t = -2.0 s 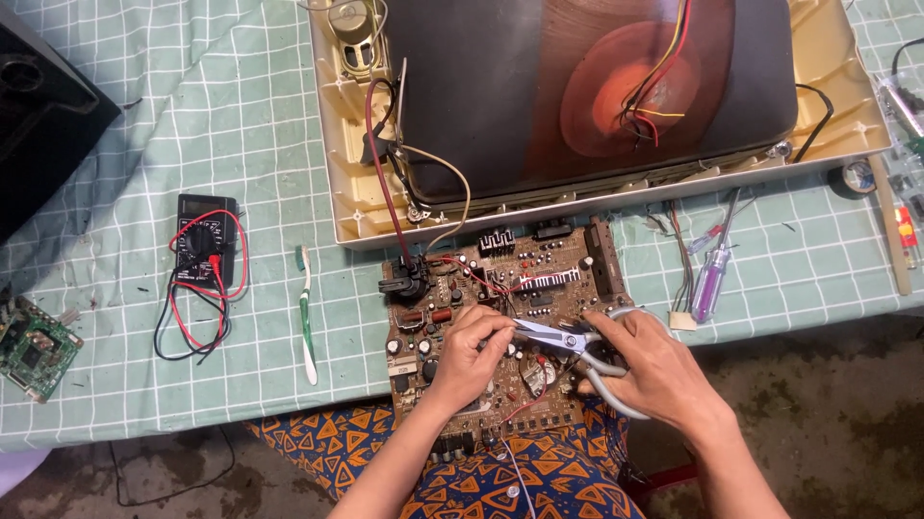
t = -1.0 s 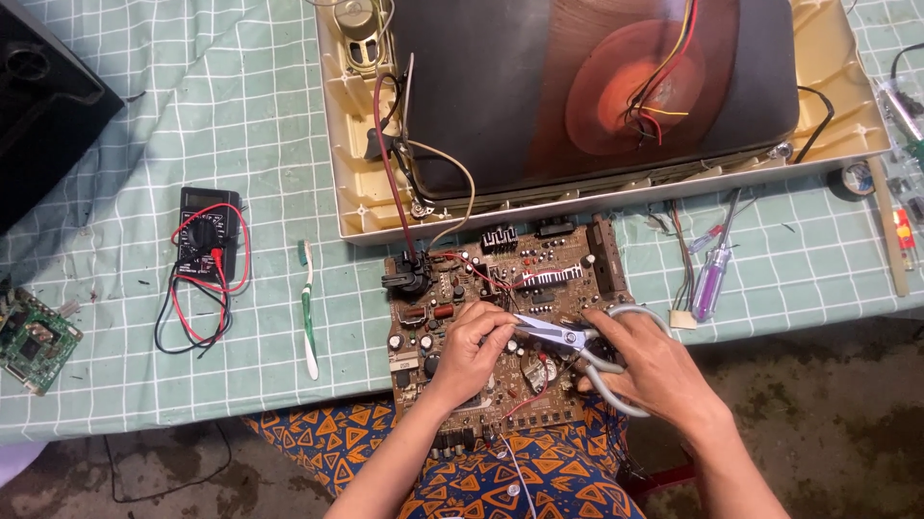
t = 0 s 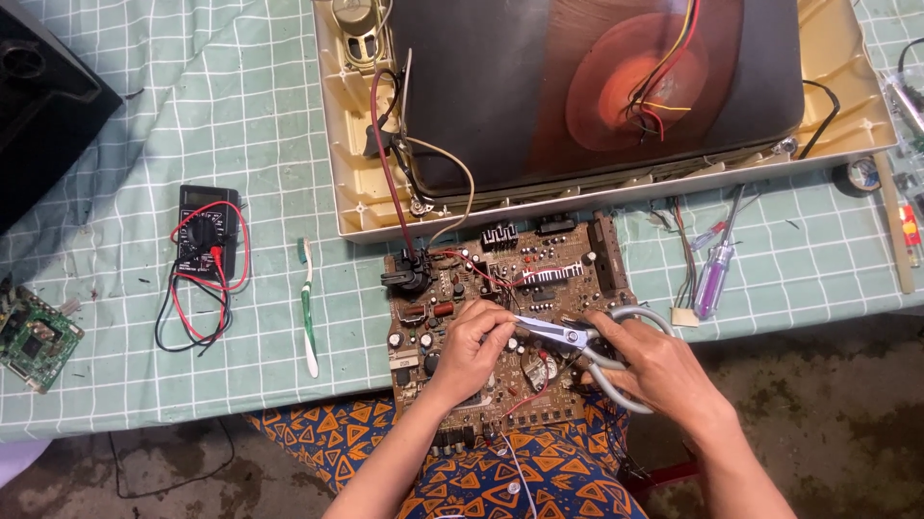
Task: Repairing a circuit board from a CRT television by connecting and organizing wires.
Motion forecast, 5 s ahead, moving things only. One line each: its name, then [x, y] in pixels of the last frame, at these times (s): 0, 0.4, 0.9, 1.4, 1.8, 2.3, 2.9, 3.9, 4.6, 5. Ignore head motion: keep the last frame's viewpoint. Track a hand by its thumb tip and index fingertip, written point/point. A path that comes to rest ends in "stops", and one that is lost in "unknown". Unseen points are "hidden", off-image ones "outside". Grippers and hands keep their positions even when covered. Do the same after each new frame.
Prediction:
gray-handled scissors: [580, 339] [588, 336] [588, 340] [590, 342] [587, 344] [589, 345] [587, 344] [665, 312] [769, 246] [768, 253]
right hand: [591, 373]/[590, 314] [598, 370]/[599, 310] [598, 374]/[600, 317] [593, 382]/[596, 321] [587, 400]/[599, 320] [587, 403]/[592, 323] [583, 384]/[592, 323] [655, 344]/[673, 294] [752, 271]/[793, 247] [639, 307]/[640, 296]

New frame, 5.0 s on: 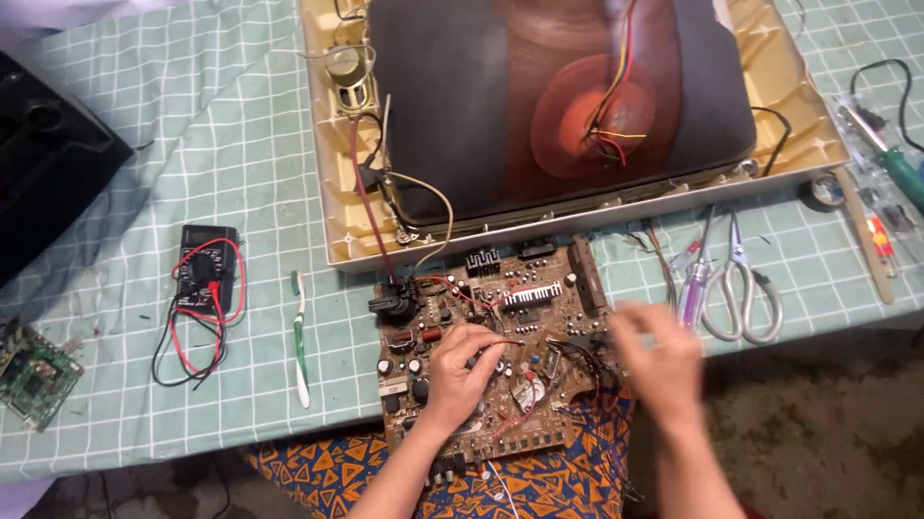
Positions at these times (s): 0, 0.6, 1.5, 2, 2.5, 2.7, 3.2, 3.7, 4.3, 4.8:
right hand: [615, 321]/[615, 311] [514, 342]/[509, 337] [508, 347]/[502, 340] [509, 344]/[500, 337] [502, 345]/[501, 343] [506, 343]/[505, 345] [509, 341]/[507, 343] [514, 340]/[510, 330] [515, 350]/[515, 356] [523, 348]/[521, 355]

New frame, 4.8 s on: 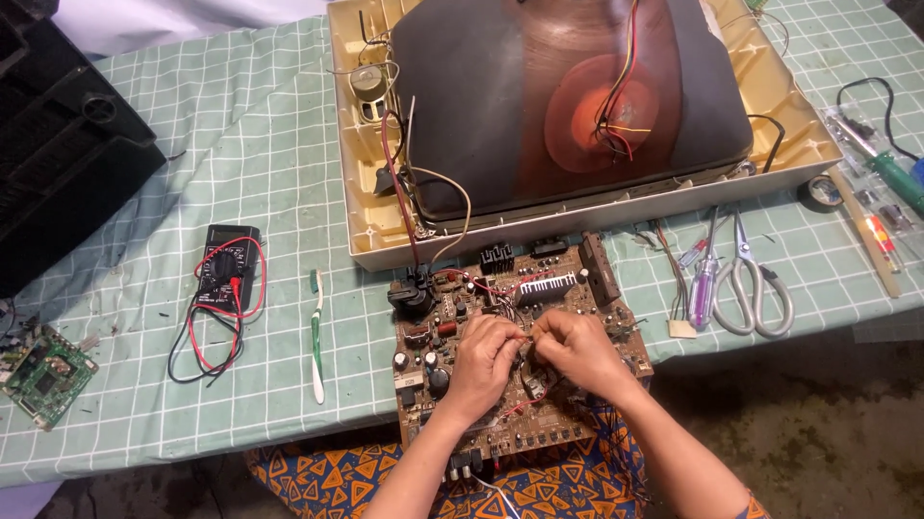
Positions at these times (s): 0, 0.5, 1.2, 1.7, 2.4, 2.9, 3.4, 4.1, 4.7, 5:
right hand: [537, 340]/[535, 347] [540, 335]/[536, 335] [570, 307]/[562, 304] [714, 351]/[709, 348] [783, 414]/[753, 408] [695, 361]/[691, 356] [541, 342]/[536, 334] [547, 330]/[545, 329] [547, 321]/[545, 320] [548, 317]/[546, 316]

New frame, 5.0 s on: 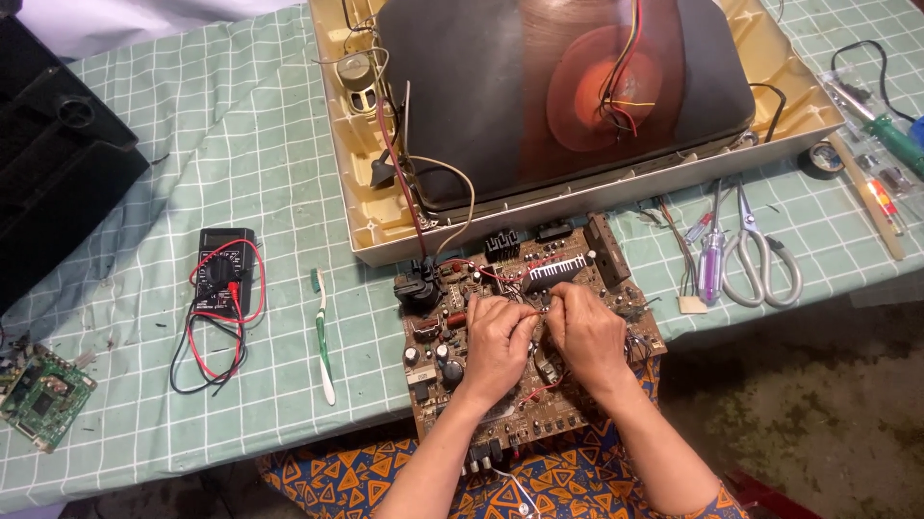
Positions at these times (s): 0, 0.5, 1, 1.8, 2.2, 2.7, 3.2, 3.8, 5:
thin dark wire: [541, 311] [541, 310] [544, 310] [527, 309] [528, 304] [526, 300] [527, 306] [531, 302] [538, 308]
left hand: [534, 317]/[535, 320] [534, 317]/[535, 319] [532, 317]/[536, 319] [522, 317]/[526, 322] [518, 317]/[528, 313] [517, 313]/[526, 299] [520, 309]/[528, 301] [513, 307]/[519, 290] [530, 318]/[532, 313]
right hand: [559, 298]/[556, 298] [561, 295]/[559, 294] [564, 292]/[563, 291] [735, 335]/[729, 335] [649, 309]/[651, 313] [573, 328]/[563, 327] [525, 340]/[525, 321] [545, 313]/[540, 304] [542, 313]/[536, 306]

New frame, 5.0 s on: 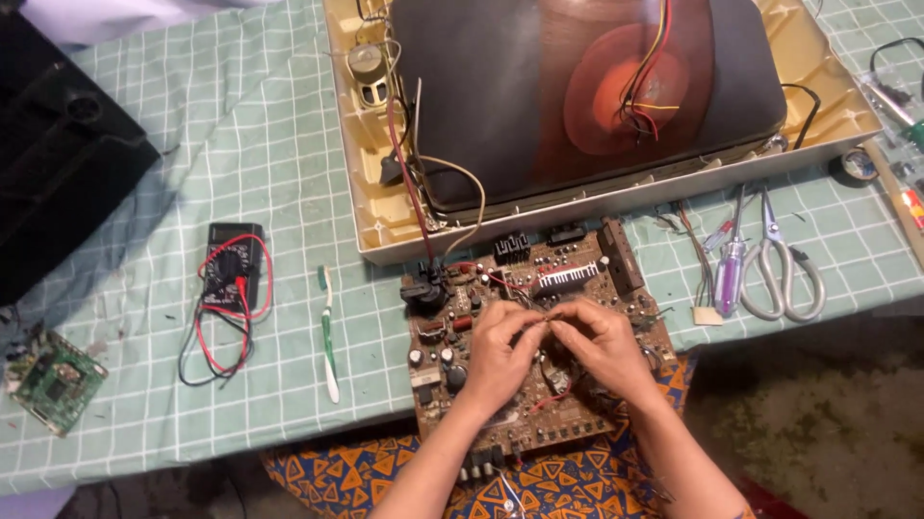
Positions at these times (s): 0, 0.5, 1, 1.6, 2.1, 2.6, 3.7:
gray-handled scissors: [774, 239] [774, 239] [774, 239] [774, 239] [768, 240] [769, 239] [697, 367]
left hand: [539, 328]/[541, 322] [530, 319]/[526, 324] [549, 367]/[560, 357] [543, 328]/[548, 318] [536, 324]/[542, 314] [534, 321]/[540, 312] [542, 330]/[548, 315]
right hand: [552, 324]/[546, 316] [547, 325]/[545, 322] [555, 324]/[551, 316] [558, 326]/[555, 319] [764, 288]/[789, 267] [764, 278]/[815, 253] [684, 410]/[685, 318]

